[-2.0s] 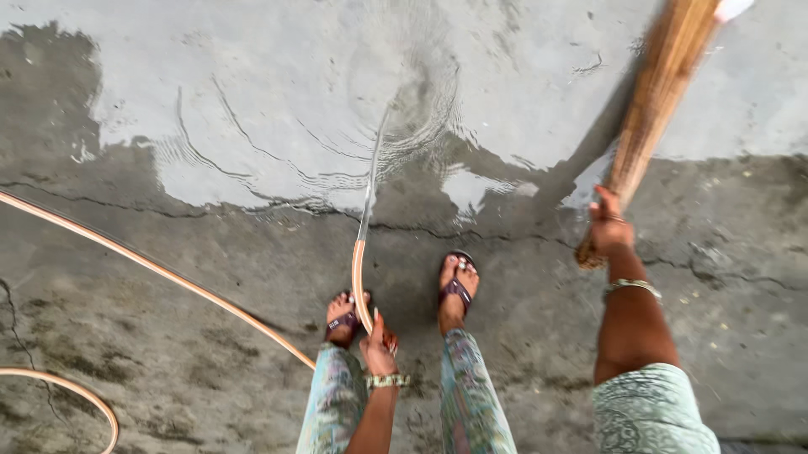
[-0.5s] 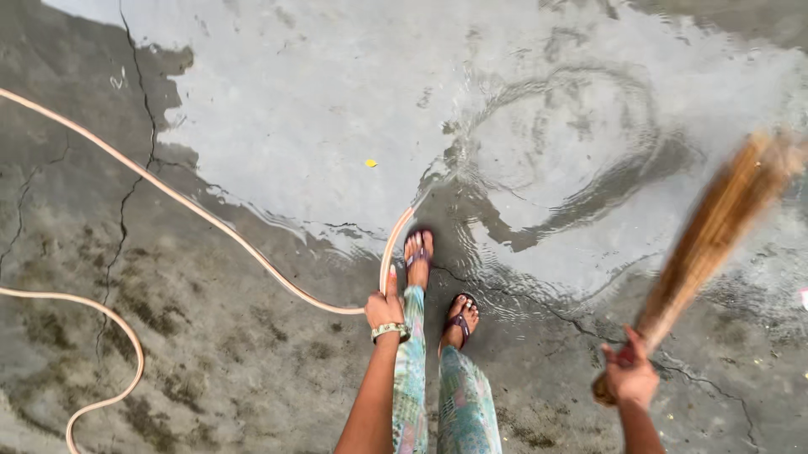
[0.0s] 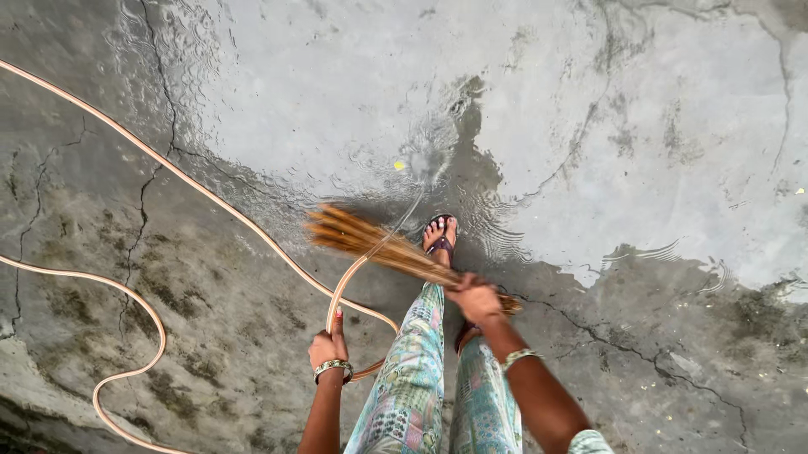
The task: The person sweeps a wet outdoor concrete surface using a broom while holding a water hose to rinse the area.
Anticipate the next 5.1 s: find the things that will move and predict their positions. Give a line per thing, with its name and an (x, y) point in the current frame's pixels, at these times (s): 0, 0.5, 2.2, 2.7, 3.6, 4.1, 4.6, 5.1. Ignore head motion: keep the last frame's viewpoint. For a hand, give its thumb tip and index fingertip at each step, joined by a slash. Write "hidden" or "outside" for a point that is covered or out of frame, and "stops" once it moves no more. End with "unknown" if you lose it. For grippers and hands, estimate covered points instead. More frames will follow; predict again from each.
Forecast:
straw stick broom: (398, 255) (765, 321) (346, 20) outside outside outside outside outside
orange water hose: (333, 306) (373, 314) (344, 173) (364, 123) outside outside outside outside
left hand: (340, 313)/(335, 338) (375, 321)/(363, 343) (345, 196)/(364, 211) (359, 148)/(380, 166) outside outside outside outside
right hand: (471, 295)/(446, 286) (676, 345)/(701, 334) (392, 108)/(392, 80) (460, 21)/(442, 1) (711, 99)/(744, 82) outside outside (726, 26)/(776, 11)

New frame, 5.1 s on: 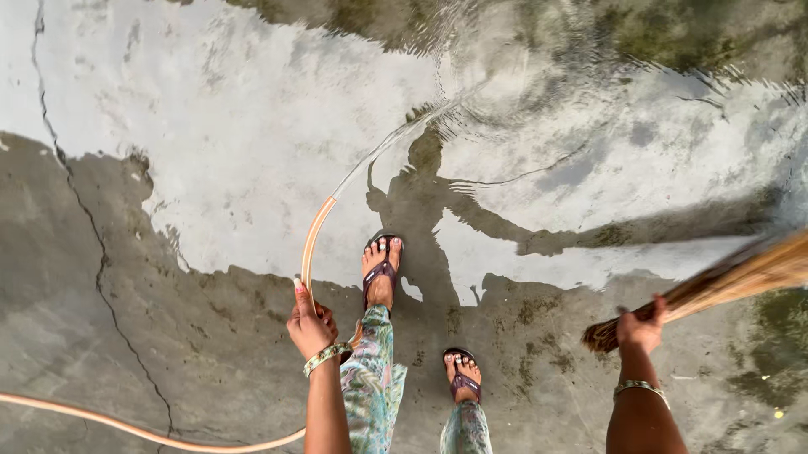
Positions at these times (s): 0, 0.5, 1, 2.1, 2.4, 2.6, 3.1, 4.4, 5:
straw stick broom: (713, 288) (487, 122) (175, 307) outside outside outside outside outside outside
orange water hose: (308, 259) (229, 317) (217, 331) (294, 215) (354, 200) (361, 202) (243, 218) (159, 232) (289, 150)
left hand: (294, 284)/(315, 315) (228, 346)/(260, 358) (220, 362)/(252, 362) (286, 249)/(317, 264) (346, 234)/(370, 255) (352, 238)/(381, 262) (259, 238)/(300, 248) (194, 237)/(215, 227) (297, 174)/(315, 184)
right hand: (618, 302)/(651, 288) (442, 265)/(448, 241) (259, 258)/(244, 272) (529, 50)/(534, 26) (780, 104)/(805, 79) outside (631, 99)/(626, 85) (1, 83)/outside (258, 8)/(261, 1)

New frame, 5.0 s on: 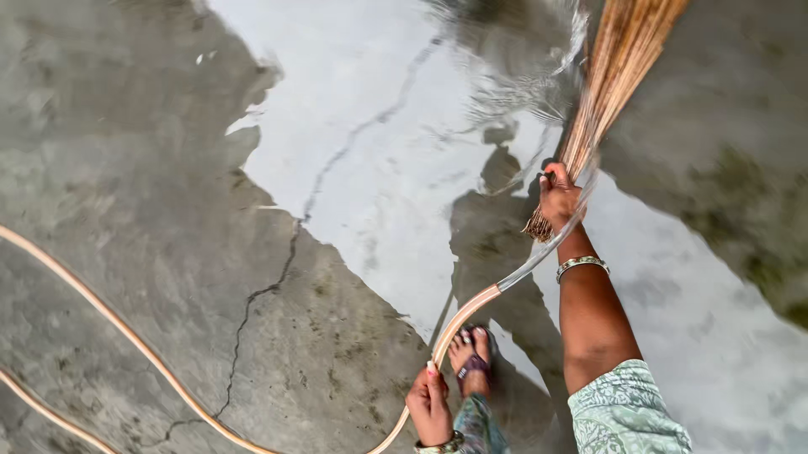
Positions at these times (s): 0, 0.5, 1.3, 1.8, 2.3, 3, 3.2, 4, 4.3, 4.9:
straw stick broom: (606, 88) outside hidden outside outside outside outside hidden hidden hidden
orange water hose: (444, 338) (409, 371) outside outside outside hidden hidden hidden hidden hidden
left hand: (427, 371)/(439, 390) (377, 400)/(389, 425) outside outside outside unknown
right hand: (539, 179)/(548, 173) outside outside outside outside outside outside outside unknown

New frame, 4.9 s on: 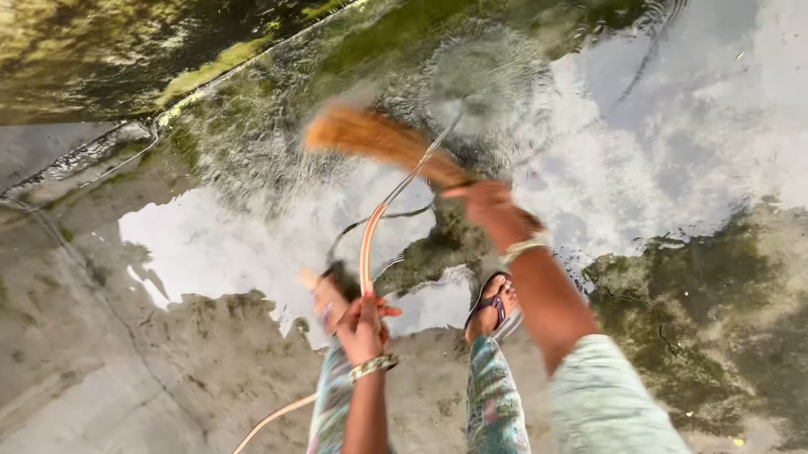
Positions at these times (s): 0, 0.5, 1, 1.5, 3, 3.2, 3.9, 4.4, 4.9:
straw stick broom: (410, 151) (426, 128) (379, 152) (337, 165) (724, 223) (545, 210) (616, 249) (312, 350) (257, 258)
orange water hose: (366, 265) (306, 307) (271, 317) (313, 320) (396, 334) (405, 336) (300, 379) (254, 415) (232, 405)
left hand: (365, 294)/(380, 304) (303, 338)/(316, 334) (261, 351)/(276, 346) (306, 355)/(316, 346) (391, 366)/(408, 364) (399, 363)/(415, 362) (299, 399)/(317, 391) (254, 430)/(268, 421) (232, 428)/(245, 415)
right hand: (475, 213)/(455, 200) (424, 226)/(420, 191) (410, 216)/(391, 189) (391, 252)/(369, 226) (681, 273)/(686, 249) (561, 311)/(554, 286) (577, 259)/(586, 225) (354, 327)/(360, 325) (291, 279)/(300, 273)

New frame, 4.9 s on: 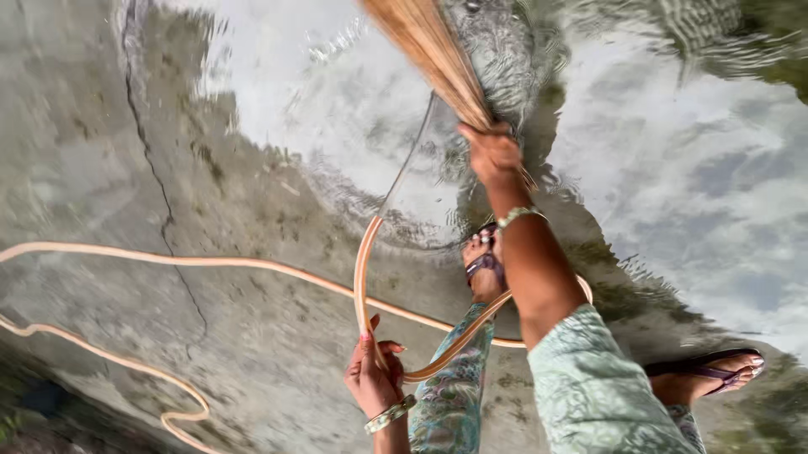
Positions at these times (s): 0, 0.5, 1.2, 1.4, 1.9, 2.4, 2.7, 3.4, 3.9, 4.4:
straw stick broom: (442, 63) outside (787, 411) outside outside outside outside (661, 349) outside outside
orange water hose: (361, 293) (492, 277) outside outside outside outside outside outside outside outside
left hand: (363, 335)/(375, 318) (490, 331)/(490, 311) outside outside outside outside outside outside outside outside
right hand: (470, 138)/(478, 136) outside outside outside outside outside outside (734, 338)/(733, 327) outside outside

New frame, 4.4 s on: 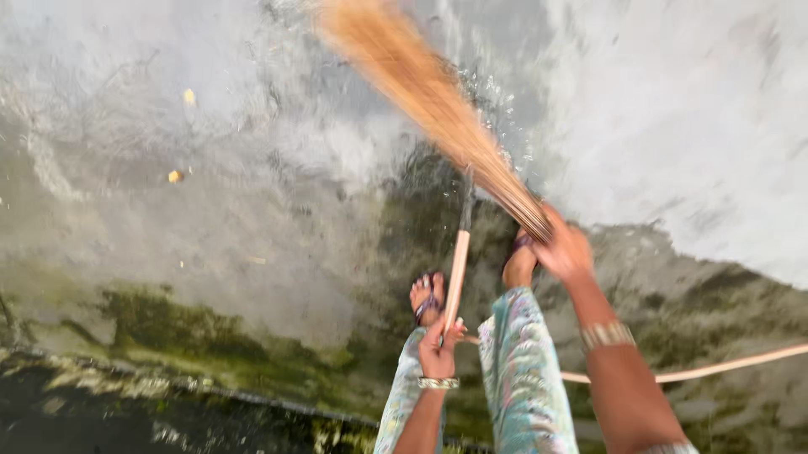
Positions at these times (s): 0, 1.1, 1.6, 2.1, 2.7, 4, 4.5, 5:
straw stick broom: (457, 132) (350, 30) outside outside outside outside outside outside
orange water hose: (454, 290) (472, 221) (523, 147) (477, 112) outside outside outside outside
left hand: (453, 328)/(451, 315) (475, 262)/(471, 248) (503, 177)/(503, 172) (494, 137)/(487, 131) (467, 31)/(469, 29) outside outside outside
right hand: (529, 248)/(541, 209) (491, 131)/(470, 79) outside outside outside outside outside outside

